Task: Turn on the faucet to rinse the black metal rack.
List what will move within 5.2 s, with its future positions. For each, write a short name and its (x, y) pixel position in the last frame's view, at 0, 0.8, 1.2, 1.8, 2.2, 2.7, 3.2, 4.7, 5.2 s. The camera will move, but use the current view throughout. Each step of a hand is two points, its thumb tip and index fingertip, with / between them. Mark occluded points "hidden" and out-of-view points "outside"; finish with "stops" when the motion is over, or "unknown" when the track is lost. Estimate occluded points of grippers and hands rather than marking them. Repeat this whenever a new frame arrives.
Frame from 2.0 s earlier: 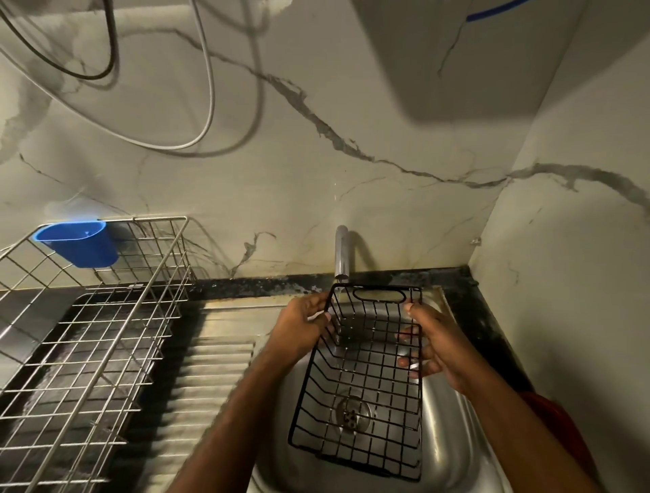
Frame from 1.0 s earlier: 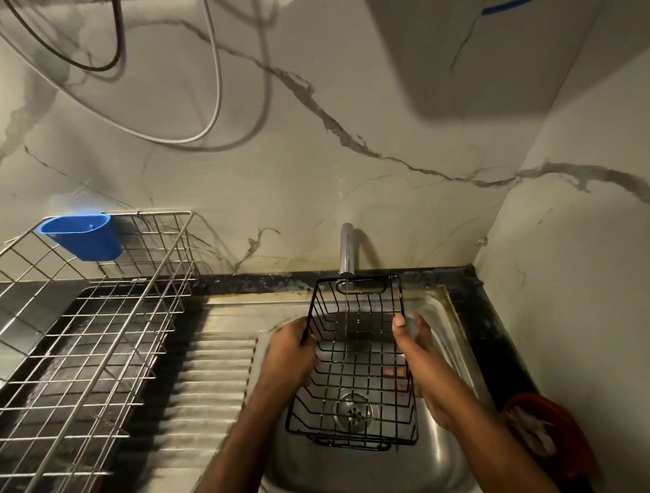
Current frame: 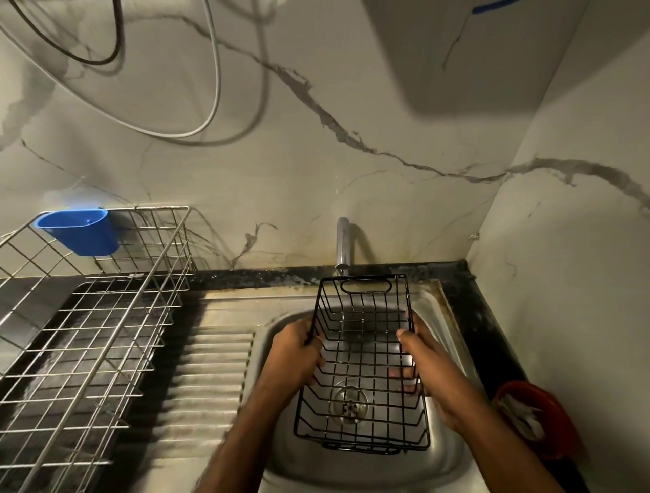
black wire basket rack: (363, 362) (375, 359) (364, 360) (353, 354) (363, 353) (357, 358) (362, 363) (359, 357) (359, 355)
left hand: (317, 335)/(327, 329) (333, 331)/(341, 330) (319, 333)/(327, 329) (309, 331)/(317, 330) (320, 328)/(329, 325) (311, 337)/(320, 330) (307, 299)/(307, 306) (313, 317)/(318, 307) (314, 318)/(317, 304)
right hand: (400, 331)/(410, 308) (417, 329)/(426, 306) (402, 328)/(411, 304) (389, 320)/(397, 299) (398, 320)/(407, 298) (393, 325)/(401, 303) (395, 328)/(394, 313) (388, 329)/(385, 300) (387, 326)/(383, 299)

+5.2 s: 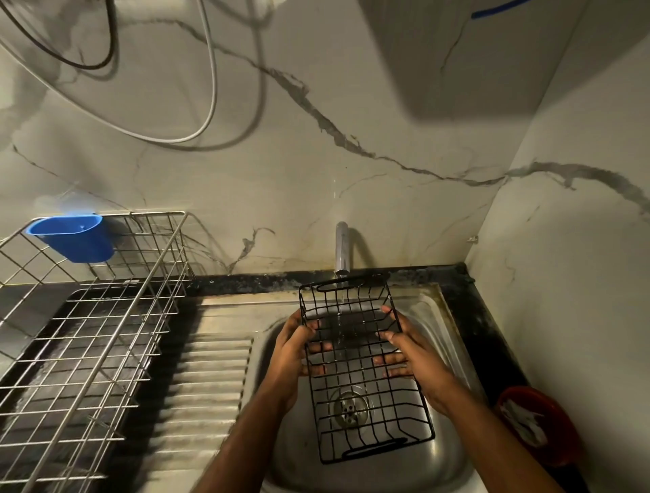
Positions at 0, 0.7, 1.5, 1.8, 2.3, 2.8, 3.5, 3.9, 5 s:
black wire basket rack: (360, 363) (351, 369) (349, 372) (348, 378) (348, 375) (343, 375) (342, 377) (342, 373) (332, 360)
left hand: (314, 326)/(317, 310) (302, 324)/(305, 312) (298, 327)/(299, 308) (293, 331)/(286, 310) (288, 324)/(307, 331) (278, 324)/(297, 332) (278, 325)/(295, 336) (276, 323)/(293, 336) (272, 320)/(284, 325)
right hand: (388, 332)/(384, 305) (381, 338)/(377, 308) (377, 329)/(375, 309) (373, 328)/(370, 311) (373, 311)/(366, 318) (369, 315)/(361, 311) (370, 319)/(361, 316) (370, 314)/(360, 321) (377, 335)/(372, 326)

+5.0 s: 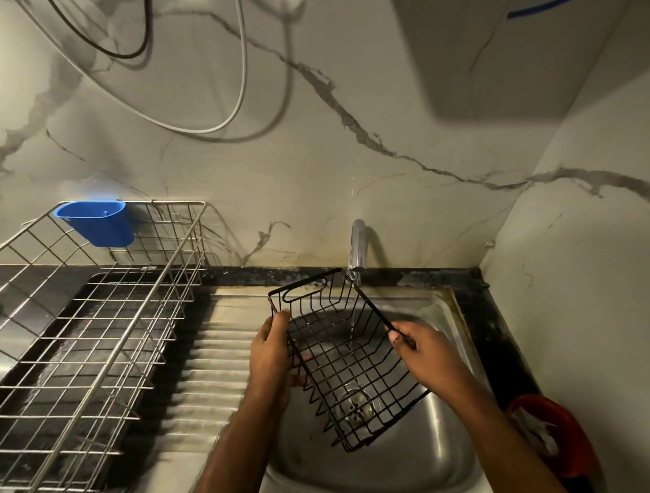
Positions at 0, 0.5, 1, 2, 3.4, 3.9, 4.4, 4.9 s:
black wire basket rack: (345, 356) (354, 356) (359, 357) (362, 362) (352, 358) (360, 350) (379, 347) (380, 333)
left hand: (287, 312)/(299, 318) (300, 310)/(297, 318) (305, 312)/(305, 321) (307, 317)/(307, 317) (291, 318)/(296, 322) (292, 323)/(309, 319) (309, 337)/(317, 332) (322, 310)/(312, 287)
right hand: (391, 333)/(386, 324) (400, 327)/(392, 319) (406, 325)/(400, 316) (375, 294)/(375, 296) (400, 323)/(397, 323) (419, 335)/(409, 324) (449, 348)/(420, 308) (456, 365)/(418, 318)

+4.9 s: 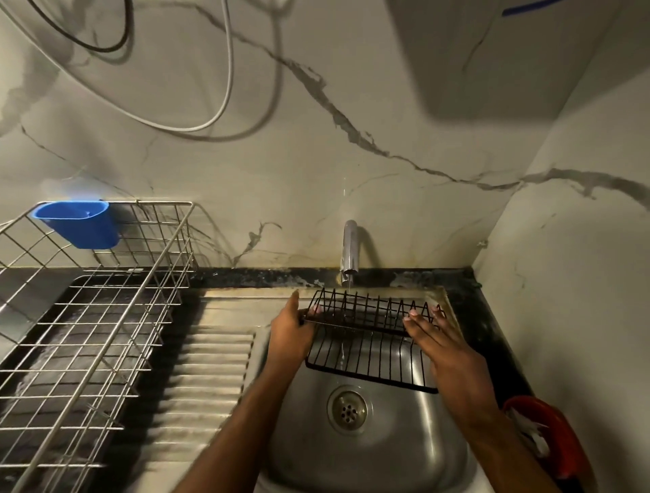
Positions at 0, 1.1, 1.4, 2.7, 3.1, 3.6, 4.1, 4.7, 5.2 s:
black wire basket rack: (372, 336) (380, 345) (390, 340) (380, 360) (383, 360) (370, 364) (371, 357) (361, 347) (357, 335)
left hand: (313, 313)/(302, 290) (323, 308)/(329, 301) (327, 320)/(333, 318) (349, 310)/(359, 309) (349, 307)/(360, 308) (345, 317)/(357, 318) (348, 328)/(359, 331) (332, 295)/(348, 298) (337, 283)/(345, 292)
right hand: (448, 368)/(410, 321) (427, 321)/(426, 327) (435, 317)/(436, 320) (427, 364)/(428, 390) (396, 329)/(392, 321) (368, 306)/(378, 300) (367, 301)/(378, 289) (355, 331)/(374, 305) (347, 361)/(362, 322)

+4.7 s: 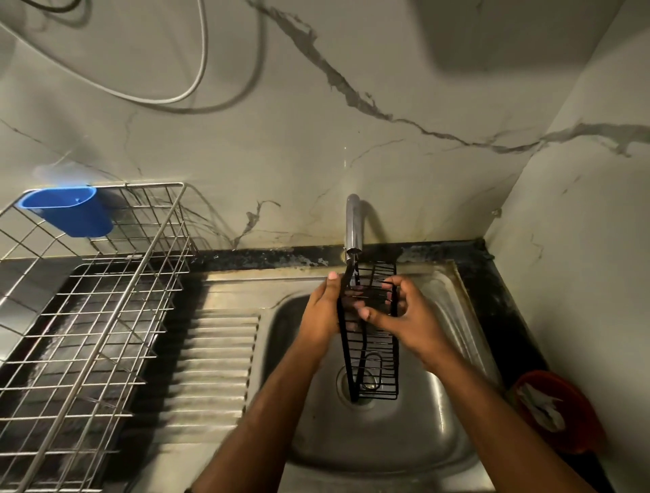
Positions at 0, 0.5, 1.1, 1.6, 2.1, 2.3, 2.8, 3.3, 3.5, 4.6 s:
black wire basket rack: (369, 329) (364, 317) (365, 323) (359, 314) (368, 313) (363, 319) (355, 323) (351, 327) (354, 324) (382, 334)
left hand: (336, 276)/(353, 278) (341, 262)/(350, 271) (345, 276)/(358, 285) (331, 275)/(344, 281) (313, 274)/(342, 283) (322, 260)/(352, 291) (323, 305)/(336, 299) (318, 327)/(326, 317) (318, 329)/(326, 317) (361, 307)/(334, 283)
right hand: (361, 313)/(381, 284) (354, 344)/(368, 302) (394, 280)/(394, 280) (375, 292)/(375, 287) (359, 316)/(367, 307) (347, 340)/(357, 329) (361, 329)/(357, 304) (403, 313)/(376, 330) (406, 308)/(380, 321) (413, 329)/(417, 316)

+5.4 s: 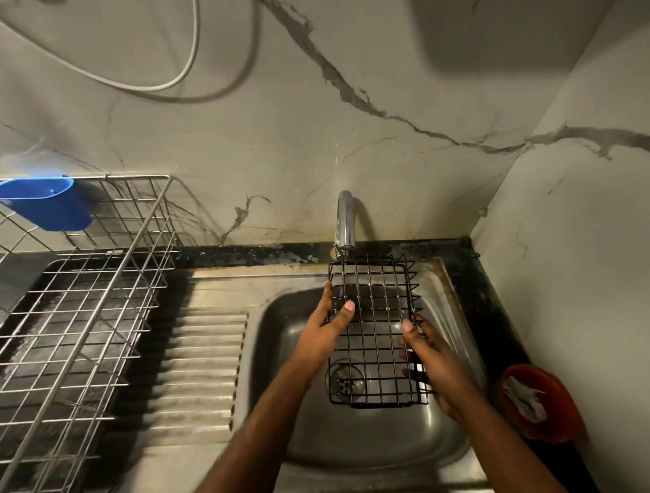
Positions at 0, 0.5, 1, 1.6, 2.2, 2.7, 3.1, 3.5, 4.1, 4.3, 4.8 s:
black wire basket rack: (375, 331) (368, 327) (361, 330) (350, 330) (336, 329) (330, 331) (332, 334) (328, 333) (331, 321) (328, 322) (338, 324)
left hand: (354, 300)/(328, 277) (347, 296)/(321, 274) (335, 301)/(311, 278) (323, 302)/(299, 279) (308, 301)/(286, 278) (300, 304)/(279, 282) (303, 307)/(281, 287) (298, 308)/(279, 286) (300, 294)/(280, 277) (295, 298)/(277, 281) (308, 296)/(286, 279)
right hand: (406, 325)/(410, 310) (396, 319)/(404, 305) (388, 322)/(398, 305) (377, 322)/(383, 313) (364, 318)/(375, 302) (357, 320)/(371, 298) (357, 323)/(372, 299) (352, 321)/(366, 296) (352, 305)/(367, 285) (348, 306)/(364, 286) (360, 310)/(376, 289)

